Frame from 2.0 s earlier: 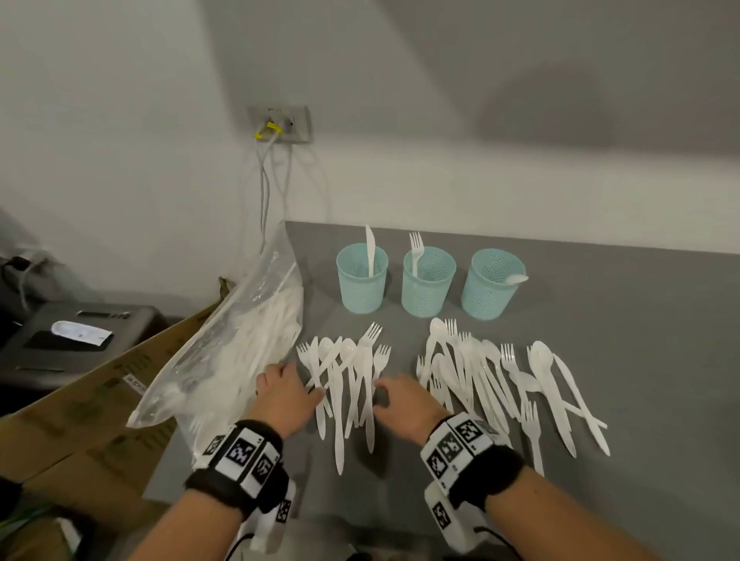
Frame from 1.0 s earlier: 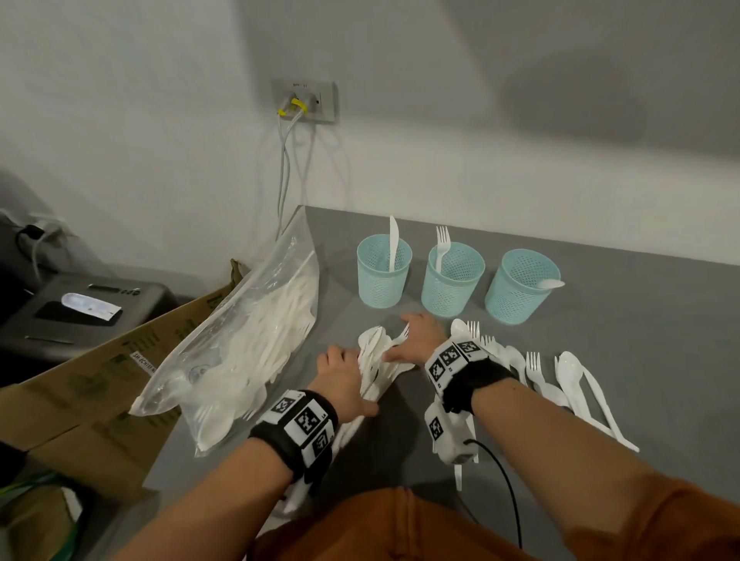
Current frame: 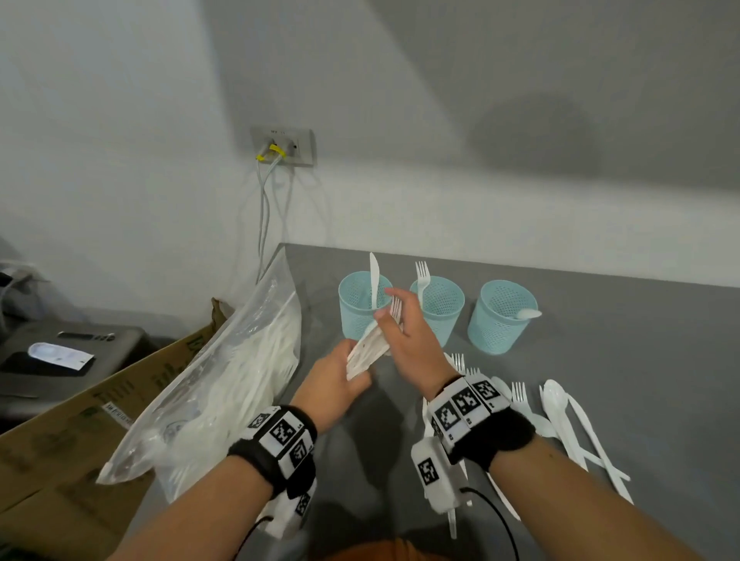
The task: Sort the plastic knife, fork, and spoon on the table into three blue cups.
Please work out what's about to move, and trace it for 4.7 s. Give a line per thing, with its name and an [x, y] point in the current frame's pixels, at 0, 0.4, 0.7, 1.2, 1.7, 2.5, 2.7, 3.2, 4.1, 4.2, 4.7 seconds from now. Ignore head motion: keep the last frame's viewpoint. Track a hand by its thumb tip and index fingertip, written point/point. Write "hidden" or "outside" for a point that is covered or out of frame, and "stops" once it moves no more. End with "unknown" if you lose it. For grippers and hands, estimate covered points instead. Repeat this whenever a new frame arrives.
bunch of white plastic cutlery: [370, 344] [358, 316] [361, 336] [361, 334] [358, 325] [355, 309] [361, 309] [363, 310] [369, 312] [369, 312] [342, 301]
white plastic fork: hidden hidden hidden hidden [408, 300] [405, 302] [406, 299] [424, 279] [417, 289] [422, 279] [408, 257]
white plastic knife: hidden hidden hidden hidden hidden hidden hidden hidden hidden [385, 290] [388, 275]
left hand: [369, 370]/[369, 359] [380, 323]/[389, 329] [388, 352]/[387, 347] [383, 350]/[387, 346] [378, 326]/[377, 342] [375, 310]/[376, 327] [387, 316]/[385, 321] [374, 320]/[372, 324] [378, 317]/[377, 329] [377, 319]/[375, 329] [348, 308]/[344, 311]
right hand: [378, 307]/[382, 291] [355, 298]/[342, 284] [351, 337]/[352, 305] [376, 307]/[369, 302] [438, 254]/[425, 262] [380, 293]/[380, 298] [373, 291]/[382, 295] [428, 253]/[426, 257] [385, 284]/[383, 282] [395, 269]/[393, 269] [401, 251]/[396, 246]

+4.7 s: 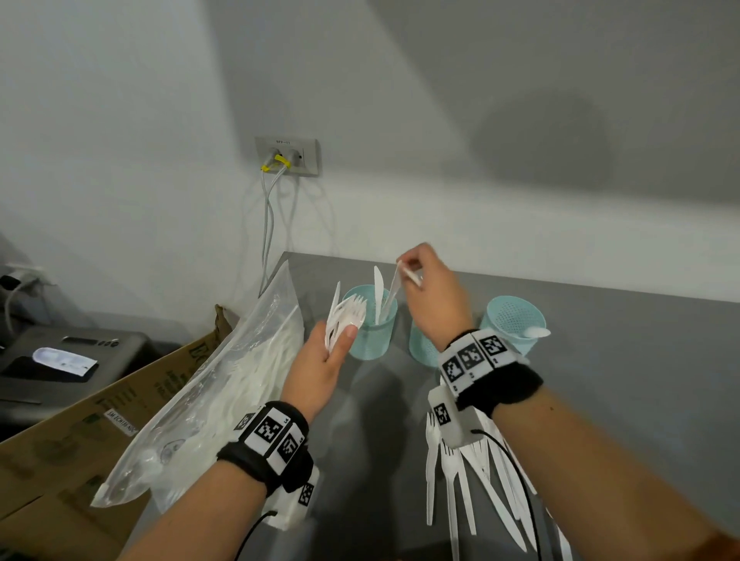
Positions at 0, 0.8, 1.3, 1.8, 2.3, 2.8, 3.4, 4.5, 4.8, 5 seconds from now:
bunch of white plastic cutlery: [345, 319] [352, 323] [330, 307] [330, 307] [352, 308] [371, 306] [393, 309] [415, 317] [426, 317] [464, 329]
white plastic knife: [392, 291] [345, 309] stops
white plastic knife: hidden [380, 263] [401, 251] [389, 281] hidden hidden [378, 291] stops
white plastic fork: hidden hidden hidden hidden [371, 304] [426, 300] [452, 302] [458, 316] hidden hidden
left hand: [350, 327]/[347, 328] [355, 331]/[359, 328] [340, 315]/[346, 327] [335, 308]/[353, 321] [359, 306]/[371, 345] [380, 306]/[394, 326] [387, 317]/[417, 314] [414, 318]/[420, 342] [414, 327]/[442, 343] [457, 332]/[472, 361]
right hand: [406, 269]/[401, 263] [417, 213]/[412, 218] [395, 250]/[394, 240] [395, 246]/[378, 248] [369, 285]/[366, 262] [447, 263]/[431, 253] [454, 294]/[449, 273] [478, 298]/[467, 291] [461, 330]/[449, 316] [457, 326]/[448, 328]

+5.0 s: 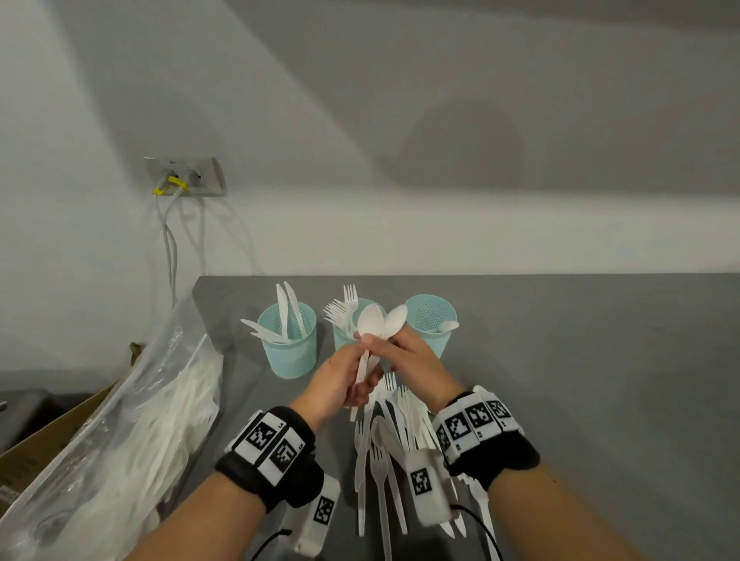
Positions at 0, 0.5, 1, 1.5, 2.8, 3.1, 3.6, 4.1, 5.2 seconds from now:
bunch of white plastic cutlery: [375, 333] [456, 281] [425, 311] [415, 310] stops
large bunch of white plastic cutlery: [397, 440] [397, 440] [397, 440] [397, 440] [373, 433] [379, 432] [377, 427] [374, 426] [358, 391]
left hand: [366, 338]/[381, 364] [374, 359]/[379, 370] [373, 449]/[358, 439] [360, 468]/[348, 437] [401, 480]/[332, 430] [370, 484]/[346, 419] [355, 468]/[347, 419] [355, 467]/[354, 426] [349, 423]/[348, 405]
right hand: [363, 333]/[357, 335] [445, 274]/[445, 286] [430, 304]/[438, 294] [434, 442]/[427, 425] [405, 411]/[405, 381] [404, 403]/[402, 372] [401, 456]/[400, 394] [382, 444]/[393, 396] [374, 377]/[369, 352]

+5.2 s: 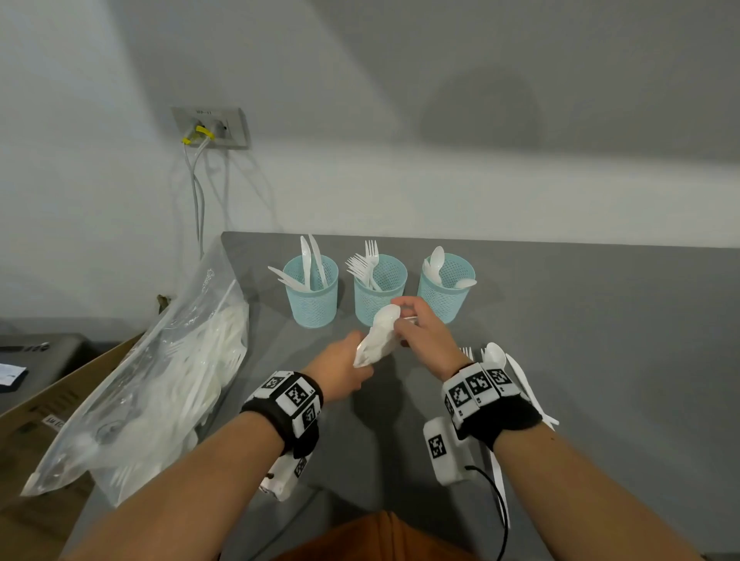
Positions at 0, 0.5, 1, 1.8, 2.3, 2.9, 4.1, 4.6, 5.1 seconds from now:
large bunch of white plastic cutlery: [378, 337] [339, 291] [336, 275] [343, 323] [339, 311] [333, 299] [311, 277] [283, 270] [253, 278]
pair of white plastic knives: hidden hidden hidden hidden hidden hidden [339, 290] [326, 257] [330, 216]
white plastic fork: hidden hidden hidden hidden hidden [340, 262] [320, 233] [289, 220] [256, 223]
left hand: [368, 367]/[368, 351] [365, 296]/[364, 291] [368, 281]/[358, 279] [370, 339]/[368, 327] [355, 326]/[357, 319] [349, 315]/[349, 309] [329, 278]/[342, 298] [309, 272]/[313, 293] [276, 277]/[281, 281]
right hand: [394, 324]/[390, 302] [384, 294]/[394, 251] [335, 336]/[333, 329] [352, 324]/[342, 294] [342, 278]/[358, 276] [341, 269]/[345, 273] [346, 263]/[348, 272] [342, 223]/[339, 225] [347, 179]/[340, 182]

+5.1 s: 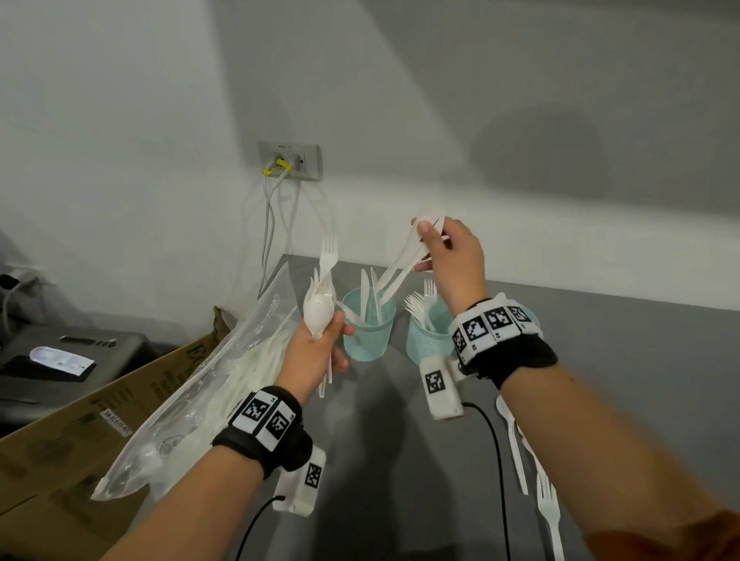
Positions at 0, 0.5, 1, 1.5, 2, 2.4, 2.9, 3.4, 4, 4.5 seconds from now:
large bunch of white plastic cutlery: [319, 310] [338, 304] [366, 316] [379, 314] [375, 303] [380, 302] [388, 298] [394, 293] [388, 300] [346, 290]
pair of white plastic knives: [406, 259] [383, 303] hidden hidden hidden hidden hidden hidden hidden hidden
white plastic fork: [328, 257] [355, 259] [428, 257] [426, 286] [444, 277] [484, 259] [468, 265] [449, 292] hidden hidden
pair of white plastic forks: hidden hidden hidden hidden [411, 297] [450, 278] [435, 303] [435, 303] hidden hidden
white plastic knife: hidden hidden hidden hidden hidden hidden hidden hidden [394, 277] [412, 257]
left hand: [341, 311]/[344, 315] [360, 310]/[358, 320] [381, 320]/[373, 307] [398, 326]/[394, 321] [395, 303]/[391, 327] [400, 303]/[398, 327] [406, 301]/[403, 316] [413, 297]/[404, 296] [403, 304]/[395, 288] [364, 297]/[357, 293]
right hand: [423, 223]/[414, 224] [395, 238]/[378, 253] [453, 213]/[437, 218] [397, 287]/[403, 286] [428, 272]/[415, 266] [476, 239]/[458, 235] [453, 266]/[452, 252] [445, 289]/[449, 272] [400, 273]/[401, 272] [459, 205]/[456, 207]

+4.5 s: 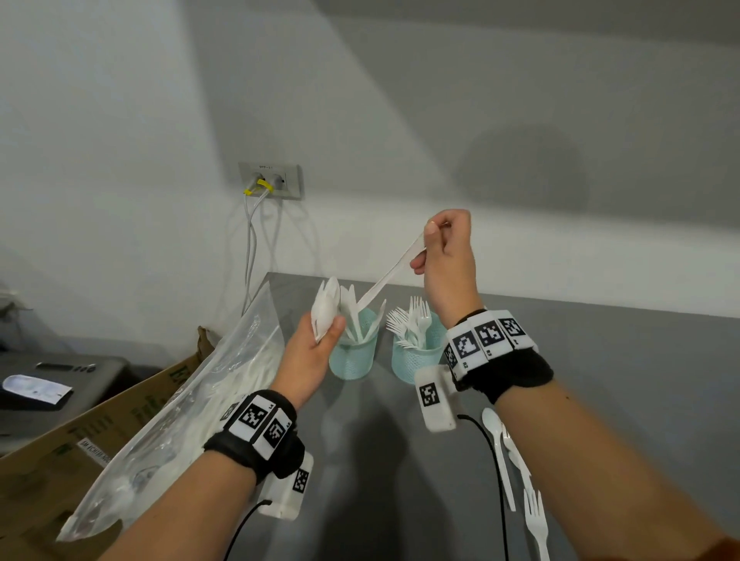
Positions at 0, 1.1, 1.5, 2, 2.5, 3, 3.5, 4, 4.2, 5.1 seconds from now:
large bunch of white plastic cutlery: [326, 309] [359, 322] [377, 312] [465, 310] [554, 305] [515, 325] [493, 328] stops
small bunch of white plastic cutlery: [516, 463] [516, 463] [516, 463] [516, 463] [516, 463] [516, 463] [516, 463] [590, 492] [590, 497] [548, 467]
white plastic fork: hidden [422, 263] [441, 324] hidden hidden hidden hidden hidden hidden hidden
left hand: [344, 316]/[337, 311] [374, 324]/[379, 332] [389, 327]/[384, 317] [466, 338]/[477, 311] [496, 367]/[485, 335] [492, 346]/[481, 334] [507, 395]/[500, 381] outside [544, 542]/[530, 554] [525, 496]/[469, 419]
right hand: [433, 223]/[431, 225] [452, 230]/[442, 224] [451, 306]/[440, 301] [432, 318]/[436, 304] [543, 285]/[537, 307] [500, 323]/[509, 337] [546, 358]/[548, 362] [544, 485]/[575, 469] [548, 495]/[568, 468] [518, 417]/[532, 416]

